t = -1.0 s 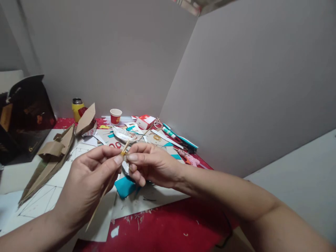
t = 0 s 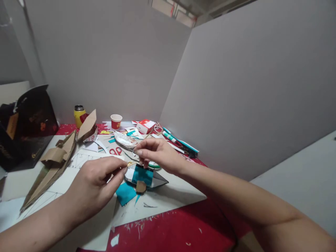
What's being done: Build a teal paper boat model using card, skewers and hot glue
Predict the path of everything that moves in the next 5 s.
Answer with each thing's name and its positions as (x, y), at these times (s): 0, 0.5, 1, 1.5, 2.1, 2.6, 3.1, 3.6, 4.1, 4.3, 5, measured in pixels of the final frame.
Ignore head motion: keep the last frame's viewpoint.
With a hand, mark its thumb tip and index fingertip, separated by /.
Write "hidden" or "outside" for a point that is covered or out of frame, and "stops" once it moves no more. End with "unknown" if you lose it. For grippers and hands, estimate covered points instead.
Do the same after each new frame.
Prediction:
crossed wooden skewers tied with a rubber band: (129, 165) (132, 162) (131, 161) (124, 160) (119, 155) (120, 155) (122, 159) (125, 159) (128, 163) (128, 166) (124, 167)
left hand: (125, 170)/(128, 172) (128, 168)/(133, 171) (126, 168)/(130, 169) (125, 160)/(125, 163) (123, 155)/(119, 152) (121, 150)/(119, 158) (127, 155)/(124, 165) (127, 158)/(130, 162) (131, 162)/(133, 172) (132, 163)/(135, 171) (129, 162)/(131, 168)
right hand: (136, 155)/(136, 156) (131, 166)/(132, 166) (135, 161)/(138, 163) (128, 171)/(126, 174) (119, 187)/(127, 189) (129, 179)/(134, 187) (132, 180)/(137, 188) (138, 177)/(140, 186) (141, 181)/(143, 191) (139, 184)/(148, 192) (141, 177)/(140, 187)

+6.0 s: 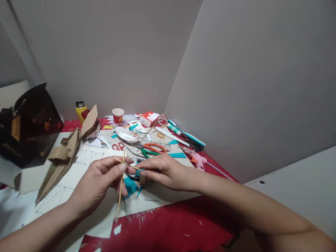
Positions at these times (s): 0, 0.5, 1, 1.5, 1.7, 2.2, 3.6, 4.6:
crossed wooden skewers tied with a rubber band: (123, 165) (117, 163) (127, 159) (137, 159) (137, 159) (136, 159) (103, 144) (104, 144)
left hand: (129, 166)/(133, 164) (123, 162)/(123, 160) (129, 161)/(130, 158) (138, 162)/(140, 160) (139, 161)/(140, 159) (138, 160)/(139, 155) (104, 136)/(108, 142) (106, 133)/(112, 134)
right hand: (142, 176)/(131, 176) (171, 144)/(164, 145) (164, 155)/(159, 159) (159, 156)/(156, 160) (158, 157)/(155, 162) (158, 157)/(154, 161) (163, 135)/(164, 136) (118, 146)/(119, 148)

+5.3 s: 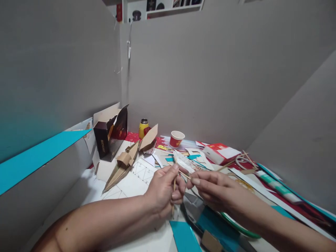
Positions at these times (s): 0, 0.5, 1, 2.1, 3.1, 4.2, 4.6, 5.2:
crossed wooden skewers tied with a rubber band: (176, 177) (182, 180) (188, 180) (204, 176) (176, 150) (169, 158) (167, 156) (166, 155)
teal and white paper boat: (216, 225) (216, 225) (216, 225) (216, 225) (216, 225) (215, 227) (220, 188) (218, 170)
left hand: (183, 163)/(186, 172) (184, 167)/(193, 178) (191, 171)/(202, 175) (212, 188)/(204, 183) (187, 162)/(185, 162) (171, 167)/(171, 168) (169, 165)/(168, 167) (168, 164)/(167, 166)
right hand: (188, 179)/(189, 192) (195, 189)/(198, 206) (202, 191)/(208, 211) (205, 180)/(208, 192) (240, 192)/(228, 189) (249, 235)/(253, 241) (245, 204)/(251, 210) (235, 183)/(241, 190)

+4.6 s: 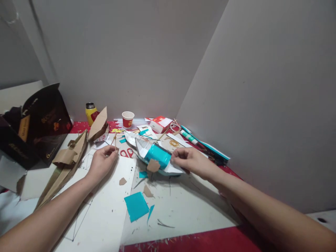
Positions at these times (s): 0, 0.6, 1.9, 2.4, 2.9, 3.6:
crossed wooden skewers tied with a rubber band: (116, 142) (114, 141) hidden hidden hidden (108, 139)
teal and white paper boat: (157, 156) (155, 142) (122, 139) (118, 146) (112, 139) (159, 118)
right hand: (171, 162)/(174, 164) (165, 149)/(169, 151) (131, 145)/(135, 146) (128, 152)/(131, 152) (125, 146)/(128, 144) (167, 126)/(167, 124)

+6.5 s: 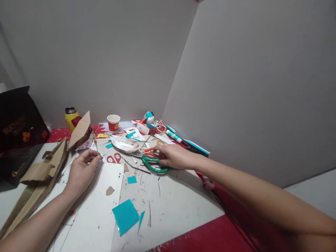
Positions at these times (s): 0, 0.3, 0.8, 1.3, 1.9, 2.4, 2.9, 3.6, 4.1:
crossed wooden skewers tied with a rubber band: (97, 148) (98, 148) (98, 148) (97, 150) (100, 152) (104, 156) (98, 171) hidden hidden
scissors with green and orange handles: (151, 161) (150, 145) stops
dark red pencil: hidden (158, 163) (152, 165) (160, 154) (148, 160) (143, 164) stops
left hand: (103, 156)/(100, 157) (103, 156)/(100, 156) (103, 156)/(100, 157) (104, 155)/(102, 158) (106, 157)/(106, 157) (109, 164)/(108, 165) (108, 166)/(112, 166) (113, 165)/(112, 160) (115, 169)/(115, 162)
right hand: (161, 162)/(154, 155) (159, 145)/(151, 142) (160, 159)/(157, 159) (167, 157)/(164, 157) (152, 165)/(150, 166) (135, 183)/(138, 186) (133, 181)/(137, 186) (54, 172)/(55, 170) (51, 183)/(43, 172)

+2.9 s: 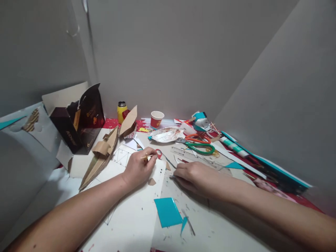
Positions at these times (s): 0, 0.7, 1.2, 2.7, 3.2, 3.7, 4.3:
crossed wooden skewers tied with a rubber band: (145, 157) hidden hidden (160, 164) hidden hidden (141, 146)
brown cardboard boat with a canopy: (101, 153) (101, 153) (101, 155) (109, 157) stops
tied skewers with cardboard paddles: hidden hidden hidden (94, 145) (93, 144) (117, 142) (168, 137)
left hand: (155, 156)/(158, 157) (157, 157)/(155, 152) (158, 160)/(157, 154) (150, 165)/(156, 162) unknown
right hand: (178, 178)/(181, 184) (119, 148)/(119, 147) (110, 156)/(105, 146) (148, 133)/(144, 135) (99, 151)/(100, 152) (96, 148)/(98, 152) (172, 129)/(172, 129)

